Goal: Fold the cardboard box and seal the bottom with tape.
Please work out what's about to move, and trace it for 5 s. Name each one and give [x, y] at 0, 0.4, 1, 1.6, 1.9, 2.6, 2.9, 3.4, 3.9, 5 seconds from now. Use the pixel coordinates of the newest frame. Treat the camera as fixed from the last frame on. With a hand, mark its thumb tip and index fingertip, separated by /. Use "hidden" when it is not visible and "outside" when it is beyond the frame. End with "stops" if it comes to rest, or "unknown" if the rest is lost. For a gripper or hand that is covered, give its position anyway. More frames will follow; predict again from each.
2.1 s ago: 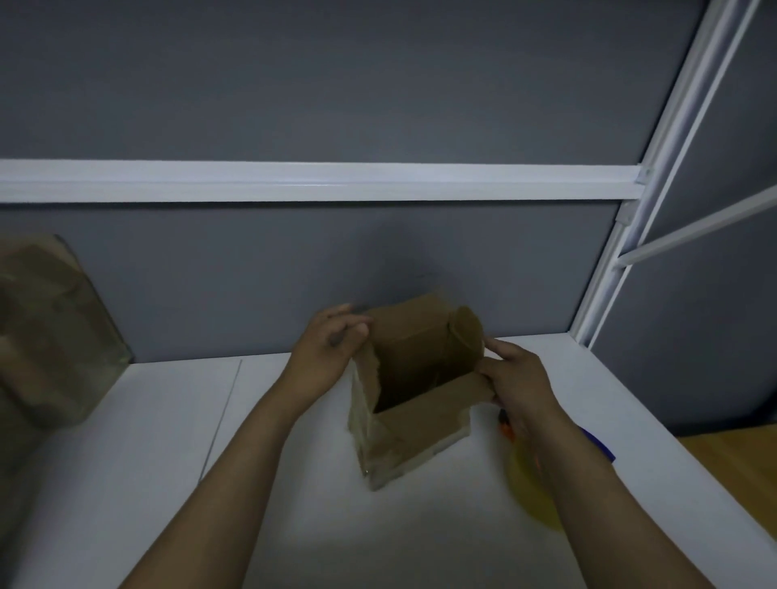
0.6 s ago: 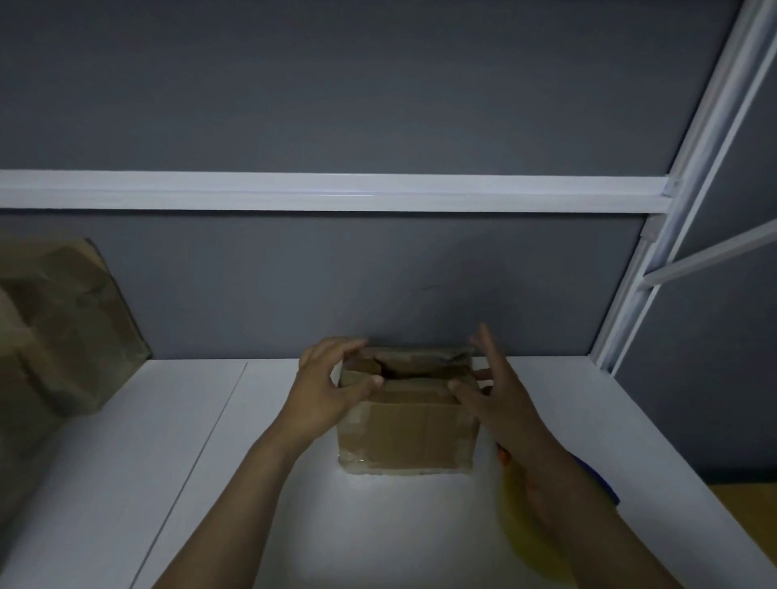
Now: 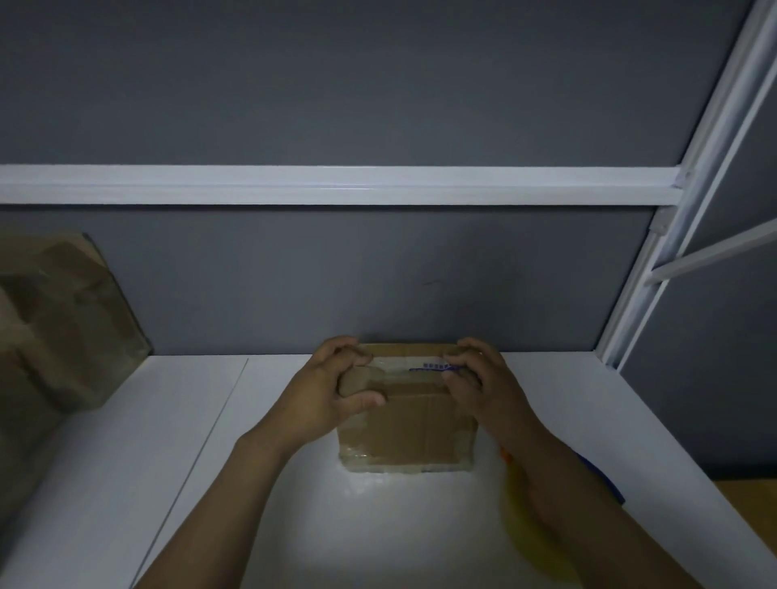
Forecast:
small cardboard box: [407, 407] [415, 414] [426, 422] [413, 433] [406, 414] [401, 410] [401, 410] [401, 410] [401, 410] [400, 401]
blue and orange tape dispenser with tape roll: [544, 510] [544, 510] [555, 498] [543, 358] [512, 353] [452, 342] [451, 345] [437, 343] [460, 341] [439, 345]
left hand: [391, 403]/[376, 356] [440, 405]/[411, 371] [443, 426]/[425, 358] [437, 435]/[433, 356] [420, 420]/[399, 383] [389, 308]/[406, 323] [387, 311]/[391, 315] [348, 331]/[353, 329] [356, 349]/[356, 340] [393, 410]/[392, 338]
right hand: [445, 372]/[444, 361] [450, 376]/[445, 353] [571, 478]/[578, 473] [562, 343]/[589, 355] [528, 340]/[550, 343] [466, 340]/[477, 309] [462, 339]/[470, 309] [447, 347]/[434, 292] [462, 332]/[433, 296] [408, 338]/[399, 318]

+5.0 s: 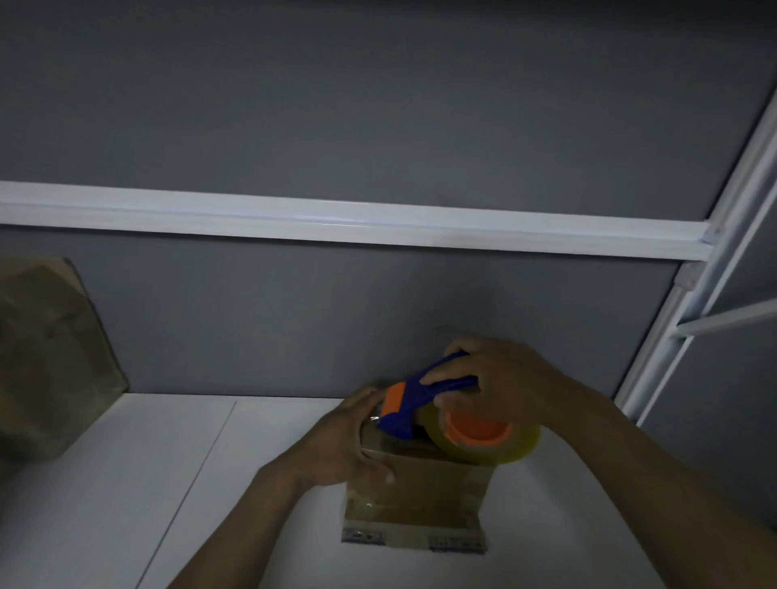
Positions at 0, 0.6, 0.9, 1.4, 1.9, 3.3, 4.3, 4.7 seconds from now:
small cardboard box: [416, 476] [414, 474] [413, 477] [405, 474] [417, 464] [424, 463] [432, 479] [417, 538]
blue and orange tape dispenser with tape roll: [465, 413] [487, 408] [472, 411] [464, 408] [541, 416] [516, 458] [499, 473] [561, 520]
left hand: [404, 480]/[403, 391] [391, 472]/[381, 383] [384, 422]/[386, 388] [373, 412]/[388, 401] [376, 412]/[385, 396] [421, 476]/[418, 385] [434, 476]/[428, 403] [422, 514]/[428, 421]
right hand: [428, 401]/[415, 373] [460, 396]/[442, 373] [432, 400]/[420, 377] [425, 387]/[414, 369] [518, 417]/[497, 392] [503, 461]/[490, 414] [480, 474]/[480, 455] [546, 466]/[540, 453]

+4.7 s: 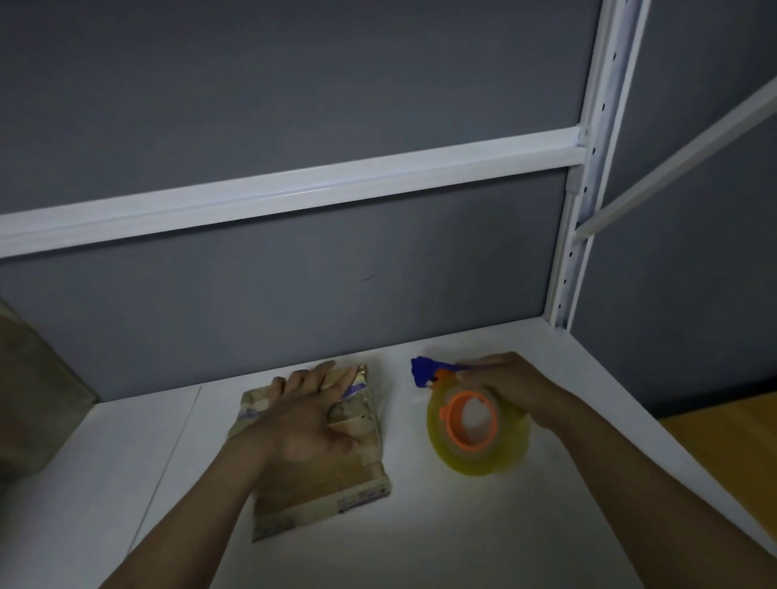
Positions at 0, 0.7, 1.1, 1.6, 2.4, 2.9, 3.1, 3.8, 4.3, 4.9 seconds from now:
small cardboard box: [316, 449] [306, 473] [270, 497] [279, 492] [297, 498] [297, 498] [297, 498] [297, 498] [276, 458] [321, 420]
blue and orange tape dispenser with tape roll: [471, 415] [492, 441] [492, 441] [492, 441] [473, 402] [445, 405] [436, 416] [456, 408] [446, 433] [449, 433]
left hand: [358, 438]/[355, 363] [352, 450]/[347, 367] [275, 485]/[284, 411] [299, 481]/[300, 421] [440, 415]/[421, 377] [360, 335]/[389, 350] [372, 357]/[372, 366] [300, 415]/[301, 435] [325, 393]/[319, 363] [368, 463]/[353, 384]
right hand: [456, 375]/[452, 366] [375, 391]/[352, 410] [347, 403]/[351, 370] [362, 399]/[355, 365] [490, 400]/[510, 396] [444, 397]/[451, 318] [437, 416]/[432, 332] [446, 407]/[419, 356] [431, 433]/[413, 373] [428, 433]/[408, 380]

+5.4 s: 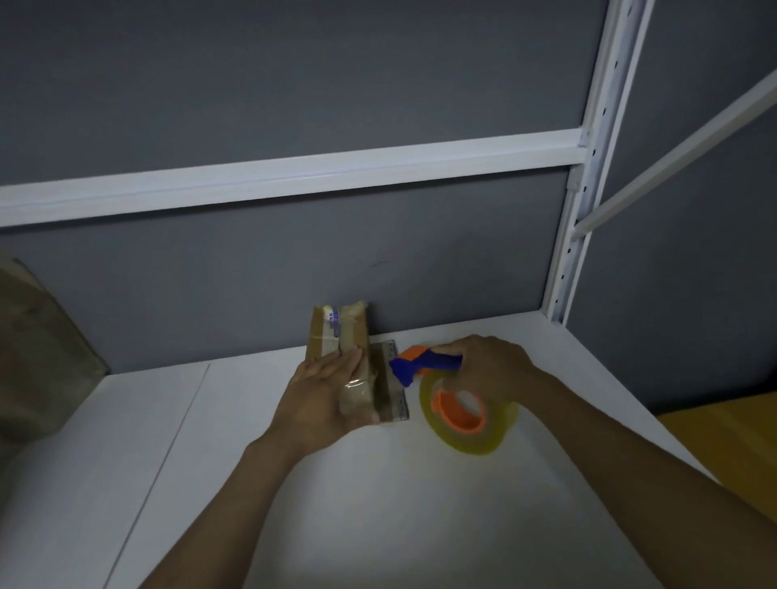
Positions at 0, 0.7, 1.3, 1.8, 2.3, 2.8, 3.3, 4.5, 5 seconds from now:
small cardboard box: [348, 364] [337, 343] [324, 347] [314, 342] [324, 349] [316, 367] [316, 364] [356, 364] [356, 364]
blue and orange tape dispenser with tape roll: [459, 395] [474, 399] [474, 399] [474, 399] [474, 399] [474, 399] [474, 399] [451, 357] [451, 377]
left hand: [379, 410]/[360, 348] [351, 354]/[351, 338] [300, 384]/[329, 359] [337, 406]/[330, 362] [334, 383]/[328, 369] [319, 368]/[315, 333] [323, 405]/[309, 373] [429, 373]/[416, 326] [377, 342]/[375, 357]
right hand: [437, 384]/[428, 351] [373, 340]/[363, 364] [371, 389]/[355, 356] [353, 392]/[357, 372] [362, 377]/[358, 364] [359, 376]/[356, 367] [377, 378]/[367, 349] [458, 356]/[468, 305] [433, 385]/[422, 311]

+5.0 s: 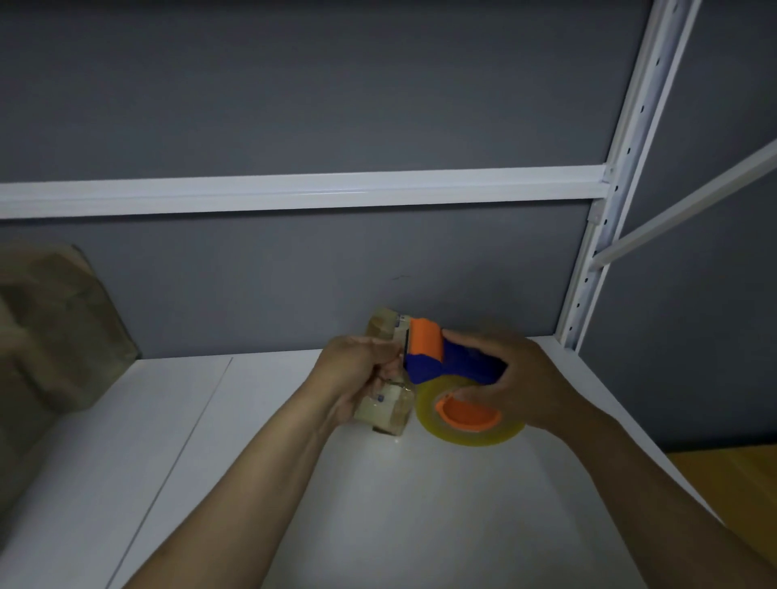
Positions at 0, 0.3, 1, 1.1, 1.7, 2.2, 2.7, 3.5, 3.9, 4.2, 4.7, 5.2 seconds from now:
small cardboard box: [384, 383] [384, 383] [360, 358] [357, 351] [375, 355] [383, 361] [387, 358] [353, 352] [354, 354] [355, 352] [352, 352] [330, 390]
blue and orange tape dispenser with tape roll: [465, 389] [483, 394] [437, 393] [435, 392] [489, 410] [471, 418] [497, 432] [485, 427] stops
left hand: [396, 351]/[394, 364] [346, 348]/[346, 355] [340, 362]/[328, 359] [337, 353]/[335, 339] [378, 413]/[378, 358] [387, 422]/[376, 356] [395, 419]/[385, 354] [337, 370]/[352, 354] [353, 402]/[353, 370] [366, 414]/[367, 364] [368, 386]/[370, 363] [356, 402]/[354, 352]
right hand: [446, 395]/[442, 325] [464, 395]/[450, 334] [418, 396]/[407, 344] [415, 396]/[406, 345] [469, 416]/[450, 366] [440, 401]/[434, 380] [473, 397]/[475, 393] [401, 395]/[384, 356] [392, 399]/[380, 362] [381, 392]/[378, 365] [383, 383]/[380, 371] [407, 368]/[388, 357]

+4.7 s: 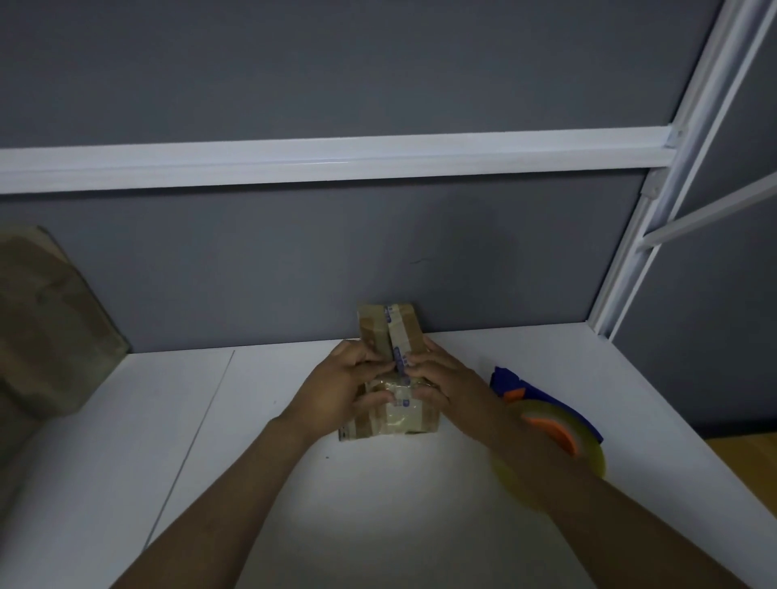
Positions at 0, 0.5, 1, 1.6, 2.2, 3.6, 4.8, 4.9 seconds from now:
small cardboard box: [393, 370] [373, 416] [383, 419] [384, 418] [402, 366] [399, 400] [317, 387] [278, 382]
left hand: [396, 392]/[394, 362] [385, 414]/[375, 350] [384, 420]/[344, 343] [341, 368]/[330, 406] [345, 359]/[331, 358] [348, 375]/[337, 329] [266, 407]/[261, 381] [227, 400]/[219, 380]
right hand: [411, 385]/[404, 371] [437, 368]/[415, 356] [412, 379]/[423, 345] [433, 372]/[432, 418] [451, 378]/[464, 347] [445, 370]/[451, 348] [368, 390]/[375, 363] [330, 383]/[338, 358]

